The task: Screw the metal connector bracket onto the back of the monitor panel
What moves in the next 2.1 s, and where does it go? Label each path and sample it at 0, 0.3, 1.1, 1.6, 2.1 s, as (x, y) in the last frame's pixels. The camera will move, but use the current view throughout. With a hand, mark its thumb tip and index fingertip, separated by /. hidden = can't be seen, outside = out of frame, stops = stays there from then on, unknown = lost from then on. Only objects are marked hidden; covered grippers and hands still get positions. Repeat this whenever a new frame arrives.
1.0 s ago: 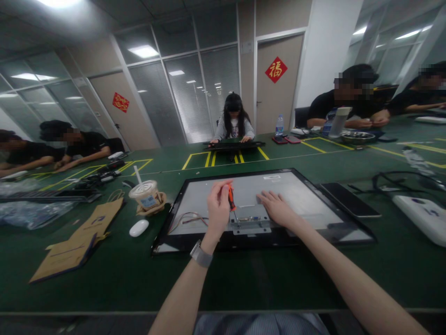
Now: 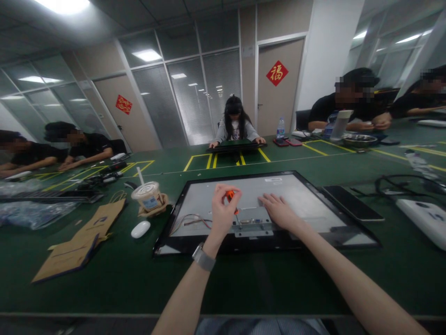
left hand: (239, 192)/(240, 193) (238, 190)/(246, 189) (236, 190)/(242, 189) (234, 188)/(239, 193) (227, 185)/(237, 188)

